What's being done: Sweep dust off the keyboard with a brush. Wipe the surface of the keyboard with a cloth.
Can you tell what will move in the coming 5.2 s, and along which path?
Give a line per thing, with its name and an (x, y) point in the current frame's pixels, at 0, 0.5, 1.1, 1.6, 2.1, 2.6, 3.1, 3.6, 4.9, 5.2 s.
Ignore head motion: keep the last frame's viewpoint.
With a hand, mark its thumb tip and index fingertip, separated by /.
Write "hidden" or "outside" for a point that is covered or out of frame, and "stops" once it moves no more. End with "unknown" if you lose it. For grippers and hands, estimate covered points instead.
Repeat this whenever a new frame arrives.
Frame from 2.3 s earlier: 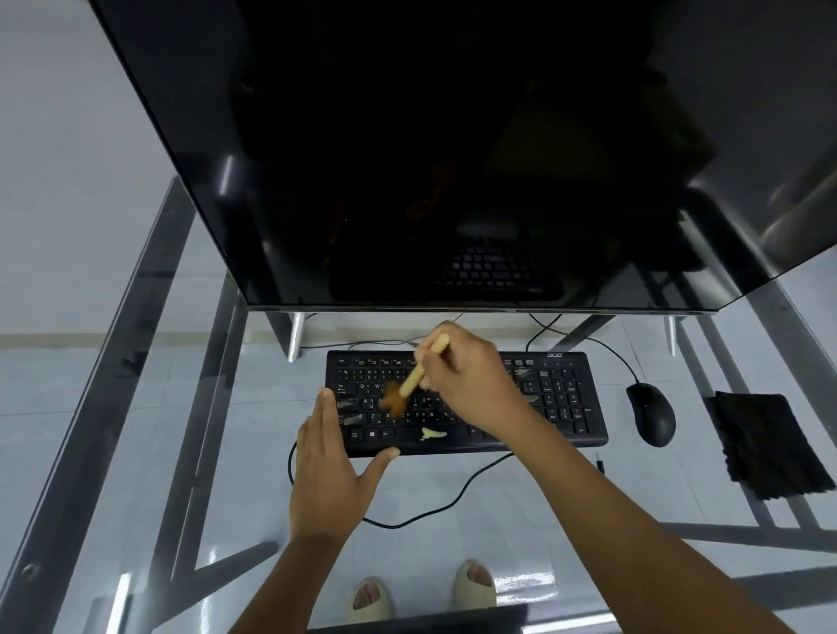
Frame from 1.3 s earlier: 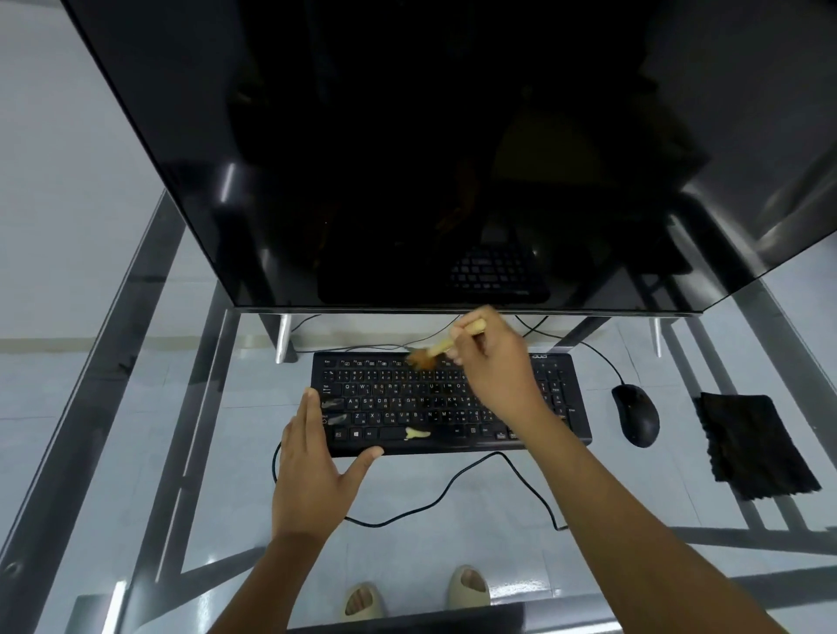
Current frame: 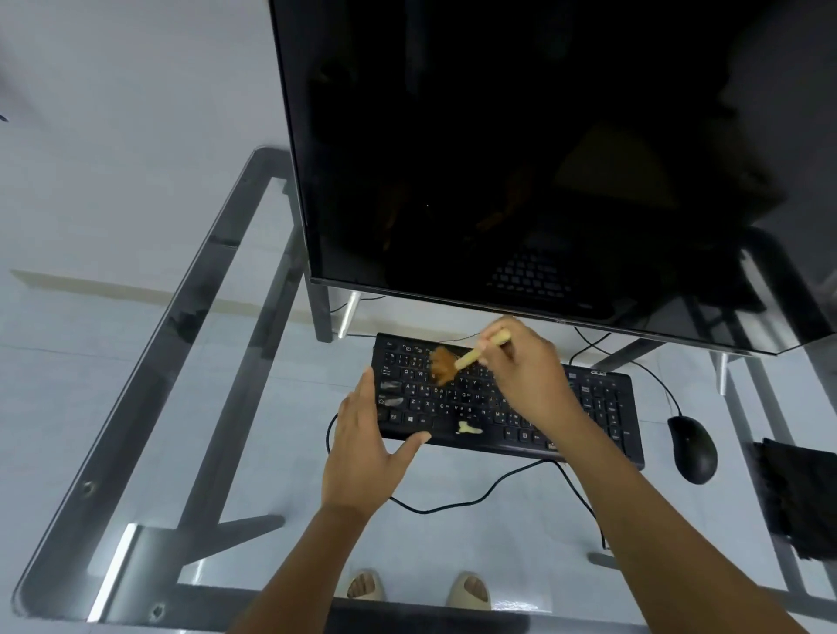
small brush with yellow handle: (468, 358) (519, 363) (551, 386) (762, 431) (733, 457) (725, 448) stops
black cloth: (803, 499) (803, 499) (803, 499) (803, 499) (803, 499) (810, 493) (763, 445) (513, 377) (432, 411) (431, 410)
left hand: (428, 431)/(370, 364) (498, 417)/(443, 337) (507, 401)/(475, 366) (628, 408)/(589, 366) (763, 434)/(740, 394) (769, 447)/(743, 409) (691, 405)/(652, 364) (474, 404)/(434, 354) (404, 442)/(391, 327) (401, 442)/(386, 331)
right hand: (481, 340)/(479, 345) (545, 341)/(538, 345) (575, 358)/(573, 365) (782, 450)/(789, 448) (756, 483)/(762, 484) (776, 479)/(804, 469) (783, 437)/(780, 412) (525, 394)/(510, 368) (406, 448)/(391, 411) (403, 434)/(391, 405)

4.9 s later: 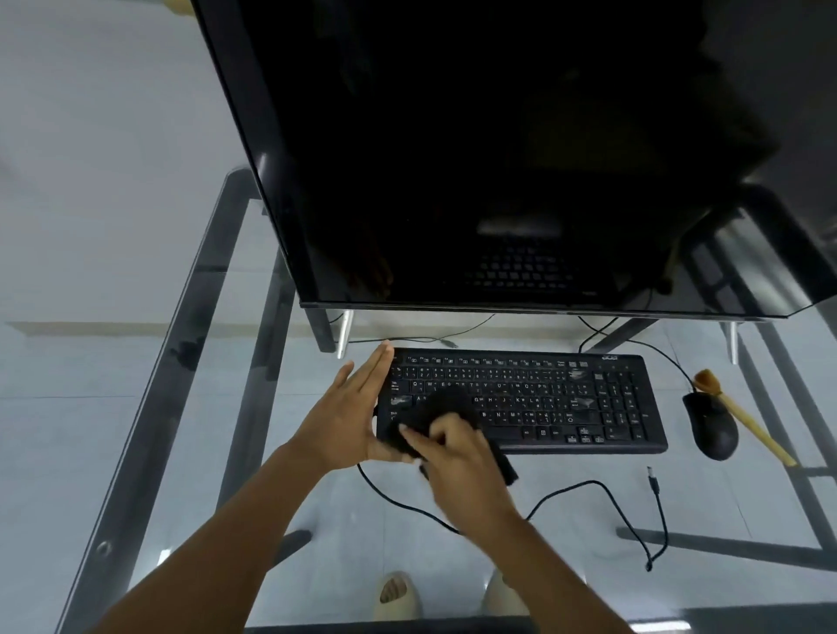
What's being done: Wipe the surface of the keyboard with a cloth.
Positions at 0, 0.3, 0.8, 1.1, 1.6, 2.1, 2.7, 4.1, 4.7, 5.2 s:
black cloth: (445, 421) (443, 420) (430, 410) (451, 397) (424, 392) (458, 357) (485, 365) (436, 416) (477, 363) (524, 354)
right hand: (423, 462)/(403, 427) (418, 449)/(402, 421) (404, 443)/(386, 415) (415, 409)/(402, 389) (401, 426)/(385, 404) (447, 369)/(437, 344) (465, 360)/(468, 343) (413, 469)/(394, 439) (468, 374)/(467, 356) (514, 361)/(510, 346)

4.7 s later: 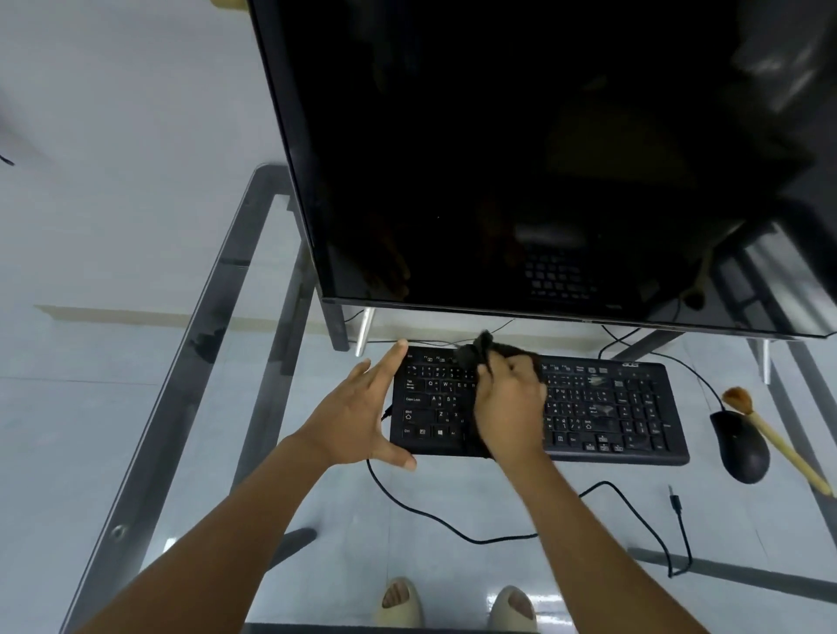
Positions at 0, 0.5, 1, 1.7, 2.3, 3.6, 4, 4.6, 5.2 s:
black cloth: (496, 369) (544, 362) (657, 396) (606, 385) (696, 420) (663, 388) (657, 381) (587, 381) (687, 419)
left hand: (421, 464)/(402, 338) (428, 461)/(408, 341) (496, 436)/(465, 364) (534, 429)/(510, 372) (536, 433)/(511, 371) (535, 432)/(510, 371) (538, 433)/(511, 369) stops
right hand: (486, 379)/(486, 360) (534, 368)/(530, 352) (667, 400)/(667, 377) (590, 399)/(574, 366) (682, 423)/(670, 400) (649, 397)/(649, 373) (633, 383)/(629, 359) (564, 406)/(548, 373) (680, 420)/(674, 396)

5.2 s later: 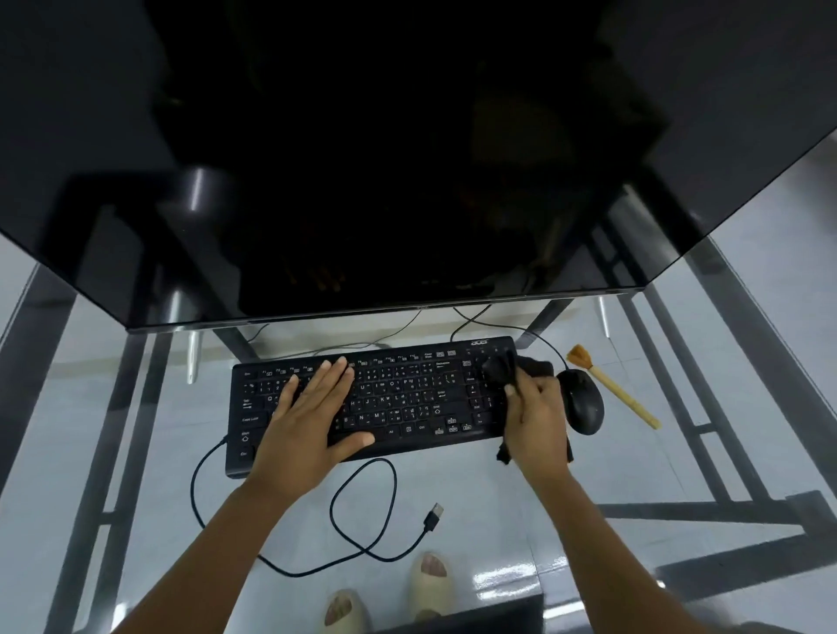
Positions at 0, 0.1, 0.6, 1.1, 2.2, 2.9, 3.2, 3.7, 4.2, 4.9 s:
black cloth: (523, 386) (492, 400) (485, 359) (486, 385) (501, 381) (485, 347) (399, 394) (352, 393) (326, 374) (284, 353)
left hand: (372, 431)/(350, 368) (372, 431)/(350, 368) (374, 432)/(353, 365) (373, 431)/(351, 367) (372, 431)/(350, 370) (373, 430)/(352, 369) (360, 447)/(336, 372) (277, 469)/(241, 375) (271, 474)/(220, 371) (265, 466)/(203, 367)
right hand: (516, 387)/(512, 366) (466, 421)/(455, 391) (463, 364)/(456, 345) (476, 413)/(454, 387) (473, 396)/(481, 373) (468, 352)/(462, 334) (368, 440)/(350, 402) (328, 435)/(327, 427) (327, 390)/(309, 371) (279, 371)/(270, 350)

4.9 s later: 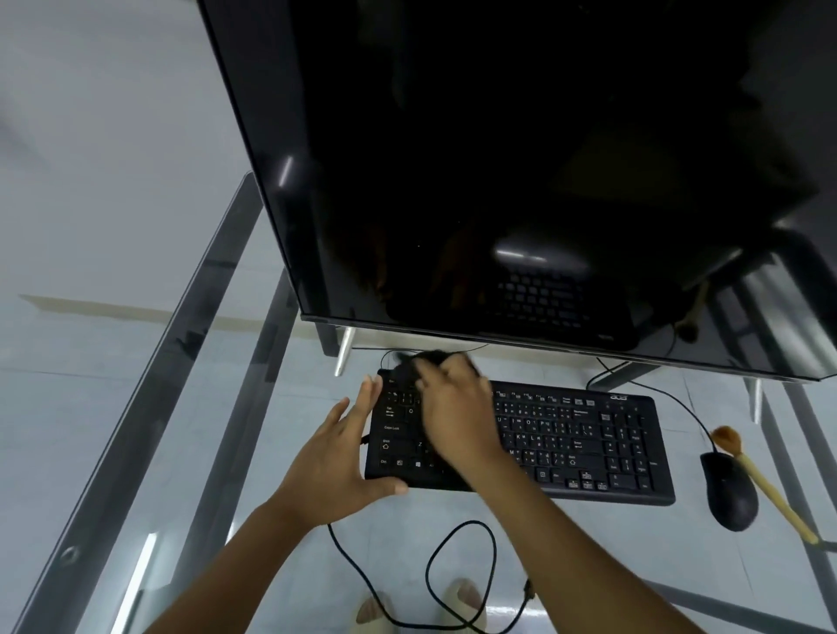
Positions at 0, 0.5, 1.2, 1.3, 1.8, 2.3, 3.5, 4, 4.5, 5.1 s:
black cloth: (432, 370) (518, 390) (428, 405) (462, 392) (569, 413) (650, 421) (643, 455) (611, 463) (589, 469) (520, 459)
left hand: (416, 485)/(372, 372) (416, 494)/(374, 378) (419, 491)/(378, 375) (418, 494)/(379, 376) (471, 446)/(455, 393) (495, 442)/(472, 394) (497, 444)/(471, 392) (498, 444)/(473, 393) (499, 446)/(472, 397) (441, 491)/(419, 382)
right hand: (424, 387)/(418, 363) (513, 404)/(503, 380) (390, 443)/(382, 404) (454, 422)/(436, 386) (549, 430)/(542, 408) (605, 421)/(608, 430) (581, 476)/(590, 427) (553, 491)/(551, 444) (539, 516)/(536, 456) (486, 509)/(464, 467)

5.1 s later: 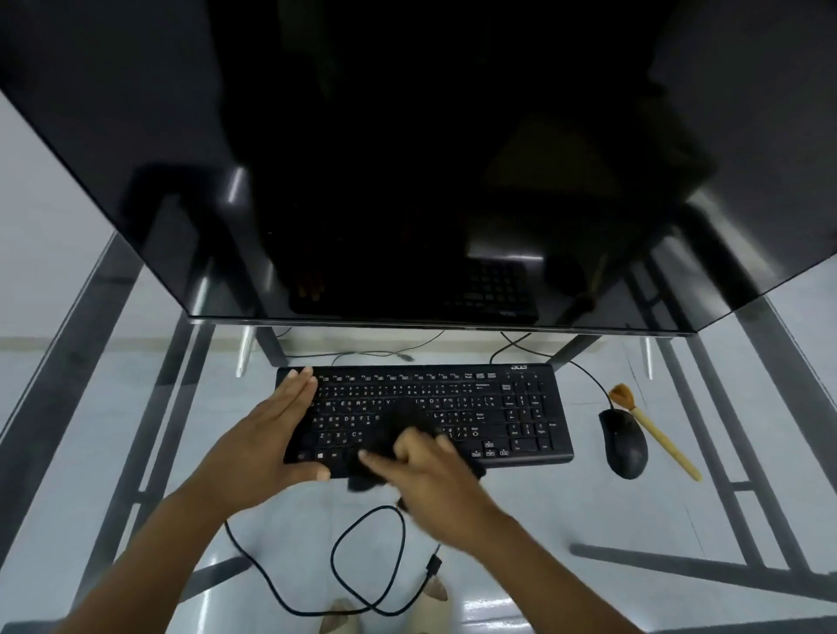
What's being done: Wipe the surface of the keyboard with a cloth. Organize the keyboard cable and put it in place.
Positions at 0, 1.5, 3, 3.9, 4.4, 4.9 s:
black cloth: (408, 434) (354, 390) (722, 445) (717, 437) stops
left hand: (334, 475)/(314, 372) (314, 496)/(285, 367) (722, 426)/(696, 401) (654, 415)/(628, 363) (374, 421)/(338, 371) (300, 445)/(279, 431)
right hand: (386, 488)/(360, 449) (351, 398)/(334, 369) (788, 429)/(787, 438) (659, 411)/(662, 380) (495, 394)/(497, 360) (542, 426)/(559, 414)

